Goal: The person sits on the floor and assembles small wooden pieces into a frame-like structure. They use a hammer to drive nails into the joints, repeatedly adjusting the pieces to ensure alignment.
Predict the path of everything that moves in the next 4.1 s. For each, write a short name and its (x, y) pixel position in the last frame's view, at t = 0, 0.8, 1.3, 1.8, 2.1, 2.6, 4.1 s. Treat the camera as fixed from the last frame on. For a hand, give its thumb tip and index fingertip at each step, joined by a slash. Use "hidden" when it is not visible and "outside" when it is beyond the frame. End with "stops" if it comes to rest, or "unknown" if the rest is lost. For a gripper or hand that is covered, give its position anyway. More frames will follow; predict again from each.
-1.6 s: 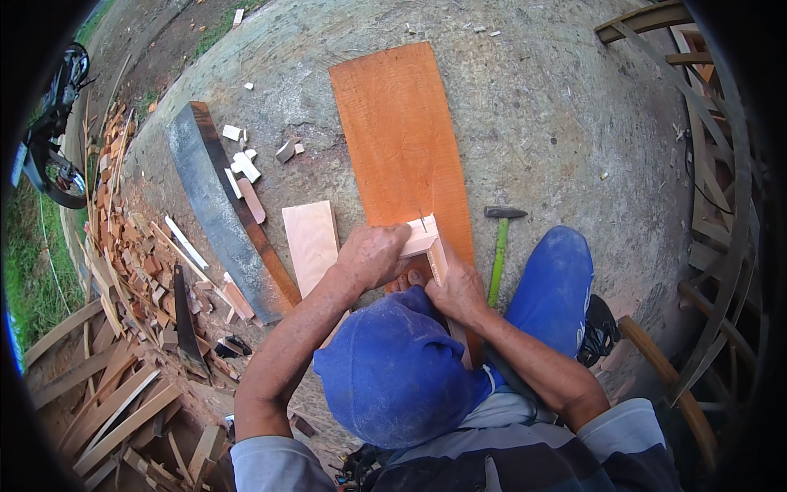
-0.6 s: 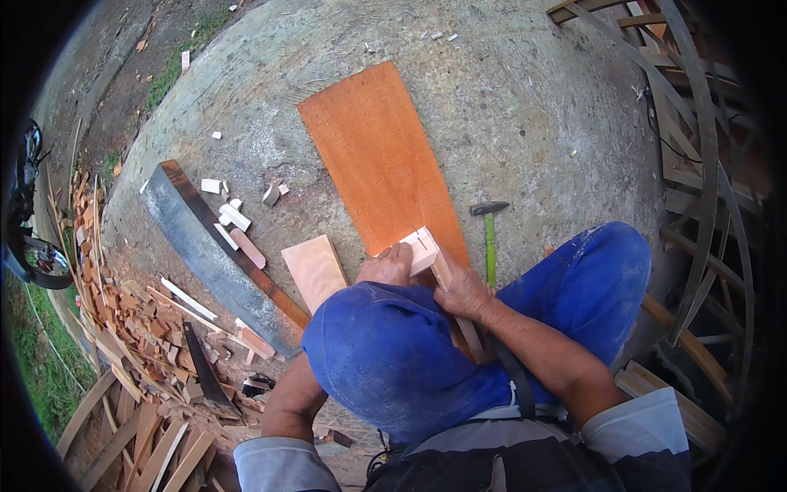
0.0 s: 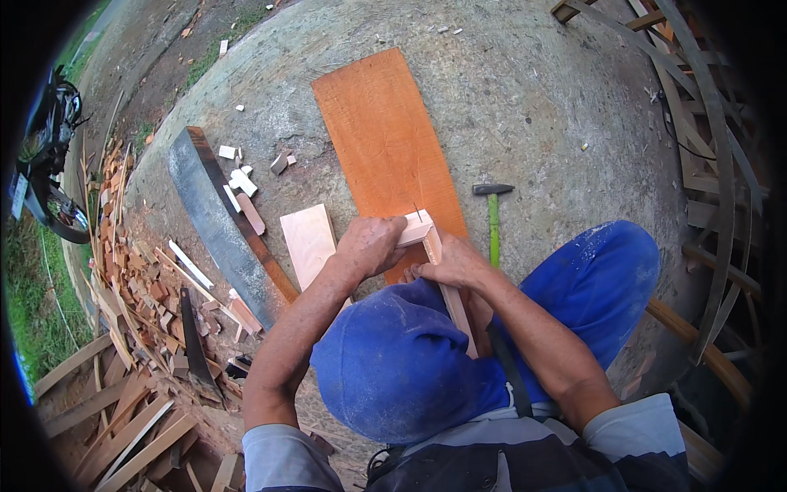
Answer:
hammer with green handle: (494, 219) (494, 219) (494, 219) (494, 219) (494, 219) (493, 217) (438, 146)
left hand: (399, 248)/(393, 235) (413, 244)/(407, 230) (403, 245)/(397, 232) (424, 252)/(398, 236) (453, 260)/(402, 239) (455, 244)/(409, 241) (451, 254)/(408, 236)
right hand: (419, 273)/(425, 230) (475, 196)/(471, 205) (429, 258)/(435, 220) (448, 259)/(433, 247) (448, 244)/(435, 243) (477, 233)/(497, 239) (435, 165)/(434, 152)

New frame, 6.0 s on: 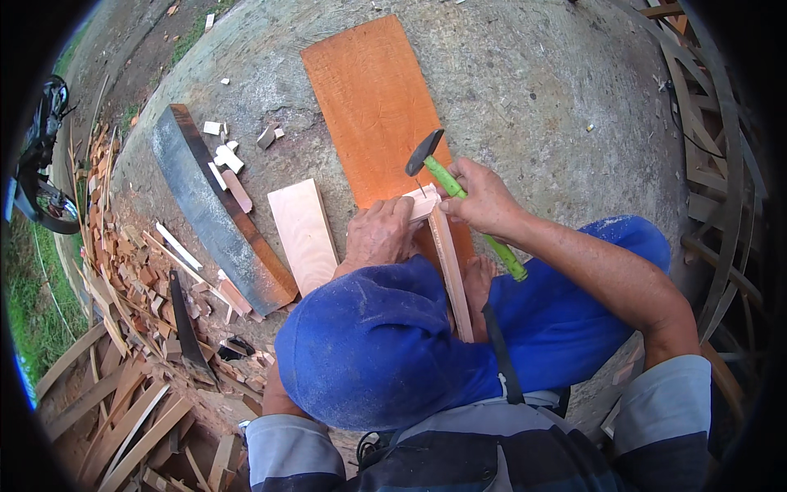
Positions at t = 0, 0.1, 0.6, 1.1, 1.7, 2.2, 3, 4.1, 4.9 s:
hammer with green handle: (457, 193) (456, 190) (454, 184) (458, 146) (450, 137) (439, 143) (436, 124) (500, 241) (502, 236)
left hand: (418, 223)/(409, 205) (416, 220)/(408, 204) (426, 222)/(406, 205) (450, 231)/(409, 208) (451, 229)/(407, 210) (451, 227)/(408, 208) (451, 226)/(410, 207) (414, 216)/(408, 207) (414, 215)/(410, 209)
right hand: (444, 204)/(447, 186) (443, 202)/(446, 184) (447, 198)/(444, 176) (451, 159)/(447, 148) (455, 148)/(461, 148) (447, 146)/(443, 144) (444, 130)/(435, 126) (487, 233)/(477, 231) (488, 225)/(482, 223)

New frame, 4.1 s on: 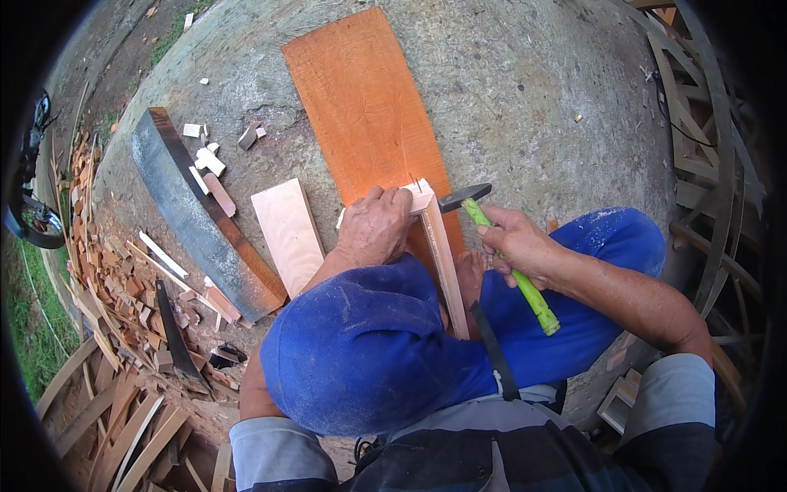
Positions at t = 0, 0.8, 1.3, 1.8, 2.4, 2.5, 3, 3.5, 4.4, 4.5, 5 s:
hammer with green handle: (494, 240) (497, 235) (458, 204) (460, 187) (451, 189) (453, 189) (449, 188) (450, 182) (453, 176) (452, 176) (458, 173)
short mitered wooden piece: (389, 205) (390, 206) (388, 204) (398, 204) (401, 203) (403, 202) (403, 201) (398, 203) (402, 201) stops
right hand: (480, 232)/(470, 230) (482, 223)/(474, 222) (500, 205)/(456, 183) (442, 203)/(446, 189) (431, 210)/(438, 192) (431, 211)/(437, 192) (434, 210)/(436, 192) (433, 199)/(436, 190) (434, 199)/(436, 187) (437, 201)/(436, 188) (441, 197)/(436, 181)

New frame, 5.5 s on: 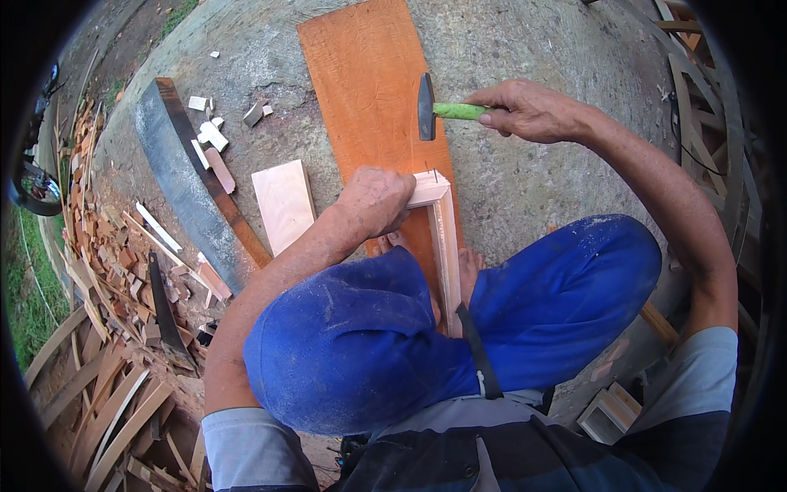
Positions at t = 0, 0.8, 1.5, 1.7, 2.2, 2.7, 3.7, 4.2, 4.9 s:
hammer with green handle: (470, 112) (451, 128) (468, 180) (459, 180) (467, 103) (472, 40) (465, 171) (445, 172) (445, 168)
right hand: (479, 118)/(467, 109) (456, 106)/(433, 91) (457, 200)/(456, 182) (447, 197)/(449, 181) (482, 128)/(467, 117) (491, 85)/(467, 62) (449, 194)/(459, 182) (431, 205)/(443, 187) (432, 193)/(443, 181)

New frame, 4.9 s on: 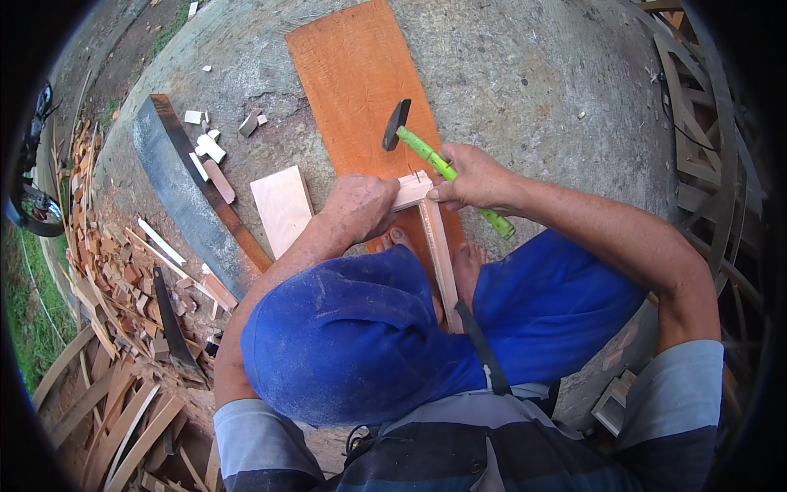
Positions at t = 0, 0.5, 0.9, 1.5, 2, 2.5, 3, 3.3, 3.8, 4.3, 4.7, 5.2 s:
hammer with green handle: (439, 164) (469, 140) (519, 226) (470, 236) (460, 212) (444, 207) (441, 196) (440, 196) (443, 198) (444, 199) (447, 199) (459, 128)
short mitered wooden piece: (393, 194) (395, 194) (413, 189) (382, 199) (387, 202) (387, 206) (385, 202) (383, 200) (385, 197) (378, 199) stops
long mitered wooden piece: (441, 262) (443, 255) (443, 255) (443, 255) (429, 247) (437, 273) (432, 250) (435, 254) stops
left hand: (389, 211)/(381, 198) (386, 210)/(380, 202) (402, 206)/(395, 192) (376, 214)/(368, 203) (383, 221)/(374, 207) (389, 223)/(379, 207) (386, 217)/(380, 204) (385, 213)/(379, 200) (382, 214)/(378, 199) (412, 229)/(374, 180) (448, 241)/(383, 189) (440, 230)/(390, 188)
right hand: (428, 189)/(438, 177) (480, 153)/(456, 134) (509, 228)/(515, 204) (466, 255)/(470, 221) (438, 236)/(446, 203) (418, 231)/(422, 212) (416, 224)/(413, 206) (414, 222)/(411, 212) (415, 219)/(411, 210) (415, 218)/(412, 205) (424, 192)/(424, 215) (468, 156)/(455, 118)

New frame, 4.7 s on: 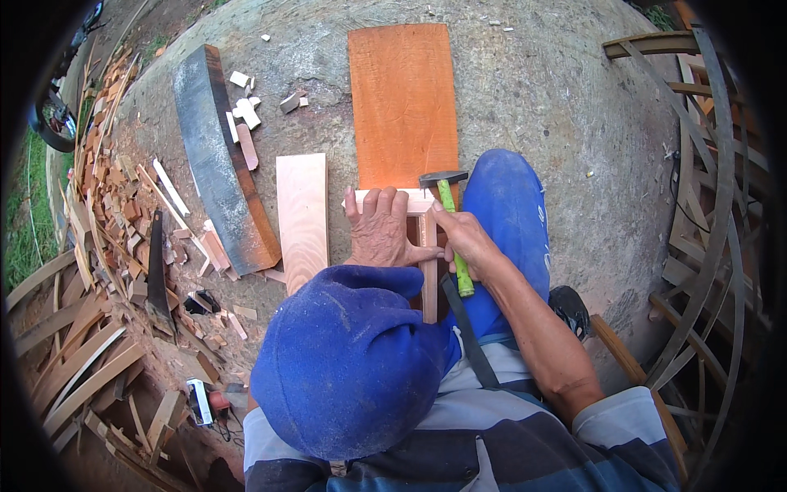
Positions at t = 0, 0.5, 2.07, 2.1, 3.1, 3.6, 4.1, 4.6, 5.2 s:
hammer with green handle: (451, 219) (480, 161) (448, 160) (448, 162) (454, 153) (461, 136) (462, 116) (463, 141) (456, 185)
left hand: (442, 257)/(398, 196) (438, 245)/(405, 197) (436, 248)/(403, 205) stops
right hand: (434, 208)/(427, 228) (481, 186)/(479, 151) (468, 159)/(443, 143) (468, 152)/(442, 136) (467, 138)/(448, 119) (486, 119)/(470, 99) (474, 153)/(453, 133) (474, 157)/(460, 139) (475, 188)/(451, 173)

